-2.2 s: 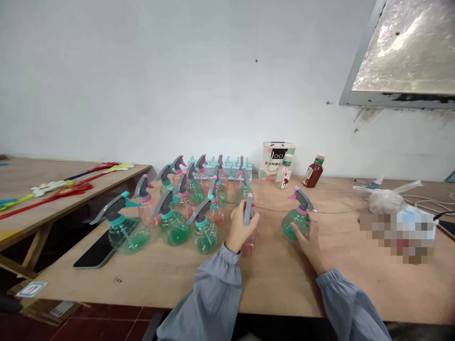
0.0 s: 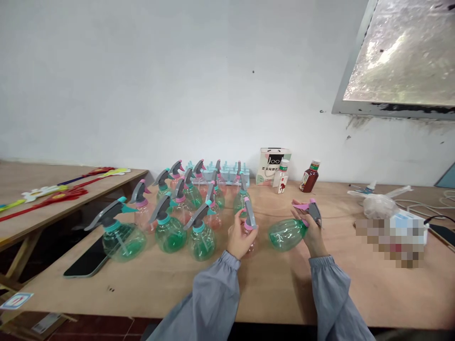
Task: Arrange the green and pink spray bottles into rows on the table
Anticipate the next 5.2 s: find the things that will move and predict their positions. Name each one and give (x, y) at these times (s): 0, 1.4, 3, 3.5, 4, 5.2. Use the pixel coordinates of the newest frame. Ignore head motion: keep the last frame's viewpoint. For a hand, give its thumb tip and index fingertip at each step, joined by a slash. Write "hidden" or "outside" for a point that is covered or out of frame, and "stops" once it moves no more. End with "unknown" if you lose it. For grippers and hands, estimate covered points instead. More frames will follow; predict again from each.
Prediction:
green spray bottle with pink trigger: (292, 230) (301, 228) (329, 234) (331, 218) (332, 200) (332, 200)
pink spray bottle: (249, 234) (248, 234) (250, 235) (250, 234) (257, 238) (258, 248)
green spray bottle with teal trigger: (242, 197) (242, 197) (242, 197) (242, 197) (242, 197) (245, 210)
right hand: (300, 214)/(298, 203) (313, 213)/(314, 208) (321, 222)/(331, 221) unknown

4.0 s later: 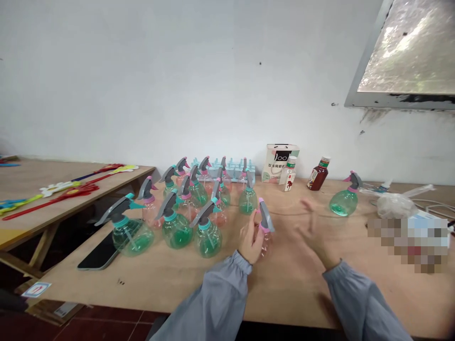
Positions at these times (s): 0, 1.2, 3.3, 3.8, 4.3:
pink spray bottle: (263, 237) (265, 248) (359, 248) (368, 219) (355, 209)
green spray bottle with teal trigger: (247, 197) (251, 208) (252, 209) stops
left hand: (264, 228)/(257, 210) (258, 219)/(244, 203) (257, 220)/(244, 203) (258, 220)/(245, 203) (258, 223)/(247, 204)
right hand: (293, 221)/(305, 200) (265, 208)/(260, 212) (350, 231)/(362, 231) (352, 212)/(384, 215) (344, 200)/(372, 204)

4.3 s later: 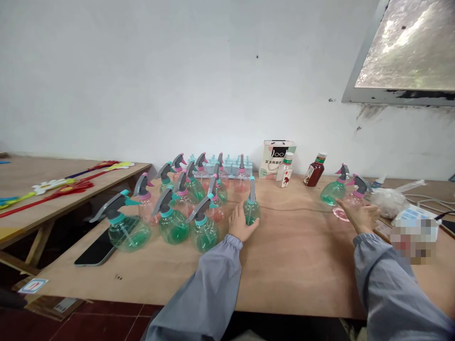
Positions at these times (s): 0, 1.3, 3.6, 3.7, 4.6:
green spray bottle with teal trigger: (251, 207) (268, 242) (374, 229) (374, 229) (374, 222)
pink spray bottle: (241, 179) hidden (256, 212) (256, 212) (260, 217)
right hand: (339, 196)/(366, 200) (271, 215)/(265, 214) (355, 224)/(388, 223) unknown

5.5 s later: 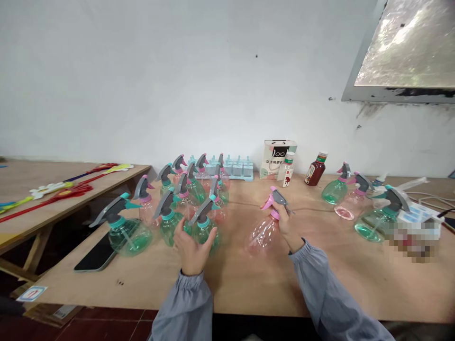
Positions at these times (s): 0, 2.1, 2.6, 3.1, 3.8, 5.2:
pink spray bottle: (265, 230) hidden hidden (417, 247) stops
green spray bottle with teal trigger: (205, 231) (226, 231) (226, 231) (232, 233) (251, 234) (264, 242)
left hand: (212, 225)/(186, 217) (234, 237)/(215, 222) (233, 237)/(216, 222) (236, 240)/(222, 223) (232, 228)/(214, 210) (228, 215)/(220, 202)

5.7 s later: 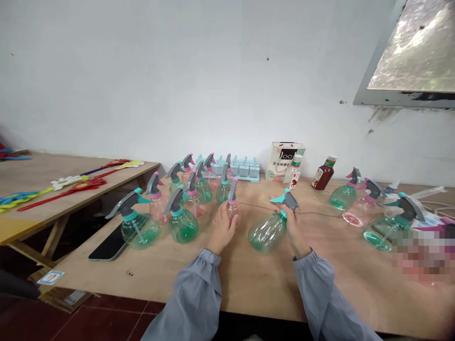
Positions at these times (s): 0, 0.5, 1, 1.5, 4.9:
green spray bottle with teal trigger: (271, 229) (307, 221) (321, 198) stops
pink spray bottle: (232, 209) (232, 209) (233, 207) (240, 211) (345, 212)
green spray bottle with teal trigger: (224, 190) (224, 190) (224, 190) (224, 190) (239, 210)
left hand: (234, 215)/(227, 201) (235, 215)/(228, 201) (236, 216)/(229, 202) (242, 219)/(236, 204) (247, 219)/(233, 198)
right hand: (282, 205)/(279, 202) (301, 211)/(316, 200) (313, 200)/(334, 193) (308, 197)/(327, 192) (349, 191)/(352, 195)

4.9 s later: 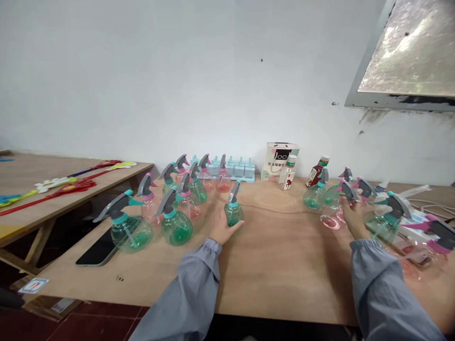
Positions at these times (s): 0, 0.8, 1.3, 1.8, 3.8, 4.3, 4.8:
green spray bottle with teal trigger: (233, 210) (253, 222) (258, 234) (255, 242) hidden (361, 234) (361, 234)
pink spray bottle: (223, 177) (223, 177) (223, 178) hidden (230, 207) (241, 216) (254, 224)
left hand: (242, 220)/(228, 198) (257, 229)/(247, 213) (229, 174)/(217, 167) unknown
right hand: (341, 190)/(344, 194) (250, 217)/(258, 197) (262, 206)/(256, 196) (260, 209)/(250, 210) unknown

